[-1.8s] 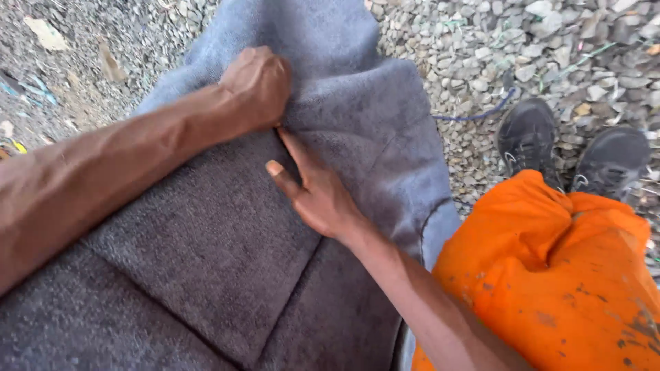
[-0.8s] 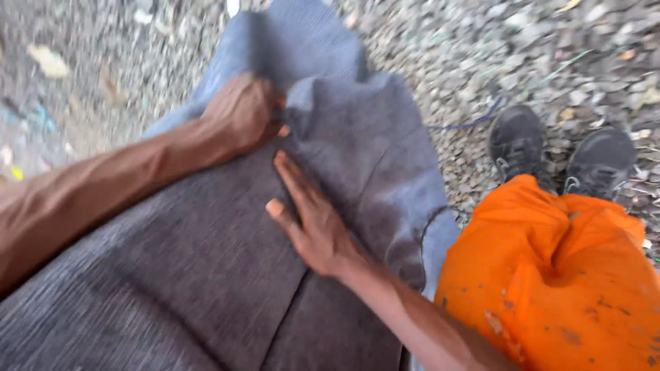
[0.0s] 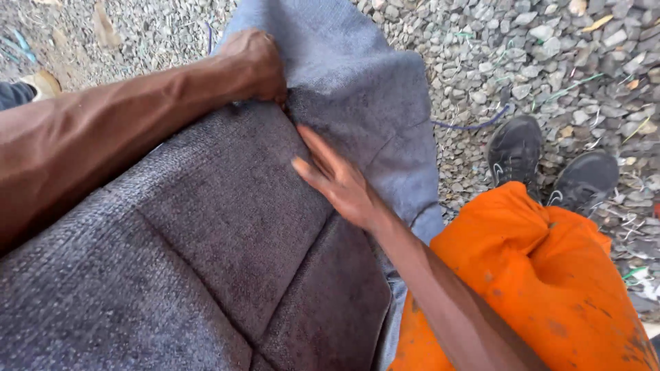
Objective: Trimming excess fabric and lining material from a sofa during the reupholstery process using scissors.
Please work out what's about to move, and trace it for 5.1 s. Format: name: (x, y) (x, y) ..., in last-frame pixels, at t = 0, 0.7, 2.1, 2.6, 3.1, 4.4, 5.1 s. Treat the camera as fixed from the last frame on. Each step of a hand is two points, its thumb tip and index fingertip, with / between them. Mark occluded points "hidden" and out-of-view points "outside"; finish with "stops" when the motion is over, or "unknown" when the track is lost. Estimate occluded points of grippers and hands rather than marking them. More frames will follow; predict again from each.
blue upholstery cover with white lining: (253, 201) (80, 349) (254, 269) (262, 305) outside outside outside
left hand: (289, 112)/(274, 93) outside unknown
right hand: (289, 163)/(295, 126) outside/(204, 320) (383, 268)/(385, 250) (365, 326)/(356, 300) outside outside outside

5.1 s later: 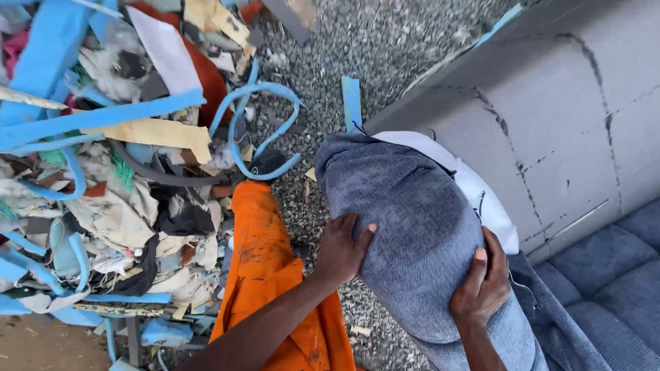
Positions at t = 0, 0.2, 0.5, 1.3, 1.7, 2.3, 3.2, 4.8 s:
blue upholstery cover with white lining: (443, 268) (440, 277) (445, 285) (462, 299) (454, 306) (458, 315) (409, 209) (469, 312)
left hand: (372, 229)/(358, 217) (384, 226)/(361, 214) (384, 230)/(389, 213) (457, 179)/(432, 175) (451, 191)/(443, 189) (348, 224)/(342, 220) (373, 205)/(350, 225) (460, 288)/(473, 228)
right hand: (486, 256)/(487, 233) (483, 254)/(484, 232) (485, 251)/(483, 229) (478, 246)/(479, 224) (475, 249)/(476, 229) (478, 254)/(481, 233) (472, 231)/(476, 218) (418, 329)/(454, 324)

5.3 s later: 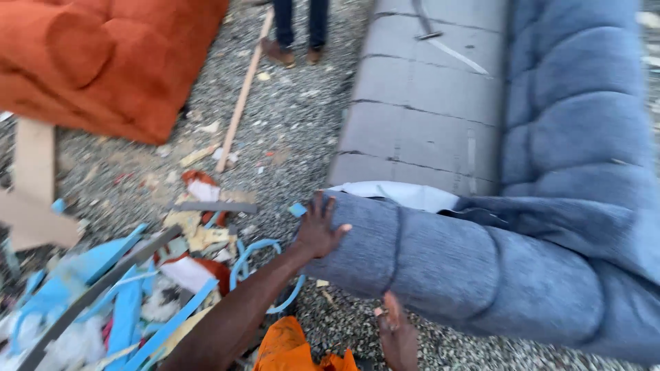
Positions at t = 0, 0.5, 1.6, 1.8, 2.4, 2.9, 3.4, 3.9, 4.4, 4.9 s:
left hand: (349, 225)/(333, 196) (372, 283)/(349, 224) (479, 304)/(516, 235) (475, 276)/(487, 239) (482, 290)/(489, 236) (510, 311)/(503, 243) (509, 293)/(518, 247) (509, 292)/(518, 246) (510, 291)/(514, 248) (508, 288)/(510, 246)
right hand: (379, 308)/(388, 292) outside (599, 302)/(596, 300) (583, 302)/(593, 305) (584, 296)/(596, 295) (599, 315)/(601, 309) (596, 315)/(599, 312) (597, 313)/(601, 310) (599, 317)/(609, 314) (608, 242)/(621, 208)

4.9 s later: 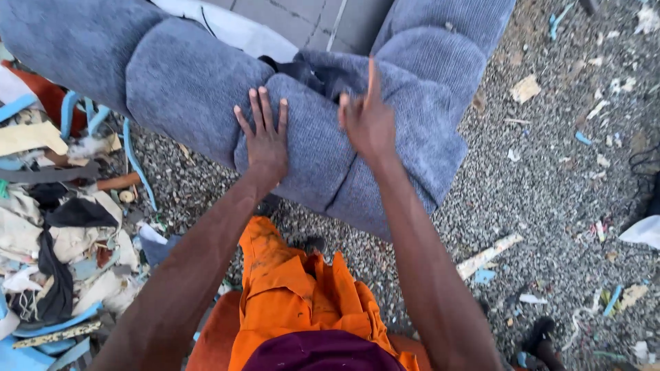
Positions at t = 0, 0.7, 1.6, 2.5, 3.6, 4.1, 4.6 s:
left hand: (281, 149)/(284, 99) (258, 149)/(286, 98) (257, 150)/(285, 97) (258, 186)/(234, 150) (188, 25)/(184, 11) (193, 21)/(191, 12) (187, 16)/(188, 14)
right hand: (345, 97)/(372, 57) (312, 169)/(335, 137) (309, 209)/(337, 191) (313, 212)/(339, 187) (308, 37)/(308, 39) (347, 13)/(351, 7) (250, 7)/(251, 18)

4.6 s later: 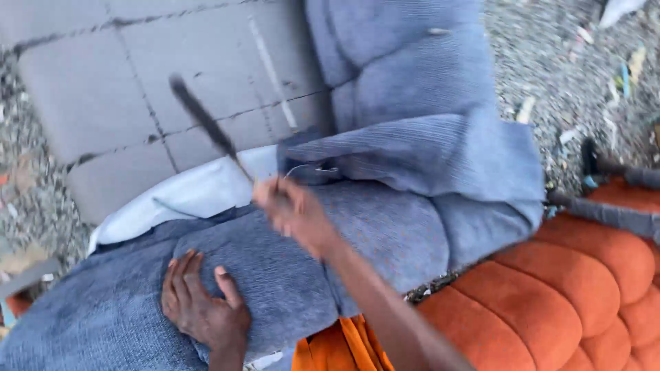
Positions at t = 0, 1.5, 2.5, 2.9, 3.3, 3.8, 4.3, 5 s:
black-handled tailor's scissors: (233, 155) outside outside outside outside outside outside (491, 356)
left hand: (214, 267)/(202, 254) (339, 305)/(329, 275) outside outside outside outside outside (456, 286)/(440, 305)
right hand: (257, 198)/(262, 201) outside/(425, 359) outside (463, 368)/(437, 362) (480, 369)/(456, 365) (493, 363)/(466, 354) (498, 358)/(475, 355) (500, 334)/(467, 330)

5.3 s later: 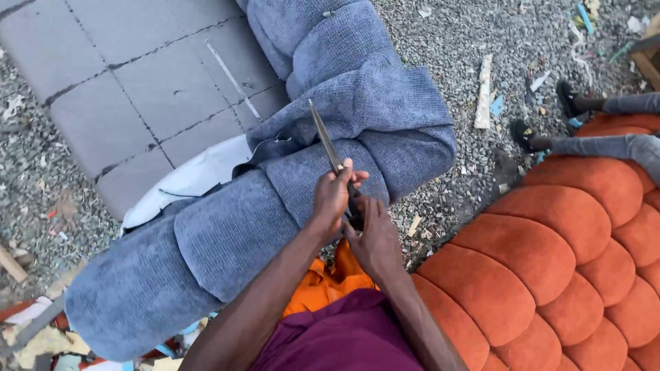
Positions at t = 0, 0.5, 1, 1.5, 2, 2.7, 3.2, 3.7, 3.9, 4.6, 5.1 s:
black-handled tailor's scissors: (338, 169) (405, 201) (433, 203) (457, 87) (452, 71) (392, 239) (309, 286) (274, 301) (271, 281) (276, 249) (283, 229)
blue upholstery cover with white lining: (270, 191) (292, 194) (283, 200) (292, 185) (293, 191) (281, 206) (265, 212) (257, 210) stops
left hand: (347, 160)/(352, 182) (370, 84)/(354, 72) (361, 192)/(358, 187) (411, 141)/(389, 117) (410, 172)/(411, 159) (277, 200)/(291, 193) (271, 222)/(279, 210) (280, 220)/(283, 214) (280, 220)/(280, 219) (275, 224)/(273, 228) (269, 231)/(264, 231)
right hand: (345, 226)/(356, 205) (369, 231)/(371, 224) (402, 221)/(407, 233) (427, 117)/(443, 128) (441, 111)/(452, 106) (372, 247)/(379, 251) (321, 316)/(284, 329) (285, 321)/(259, 358) (273, 304)/(255, 326) (267, 272)/(251, 285) (272, 247)/(267, 257)

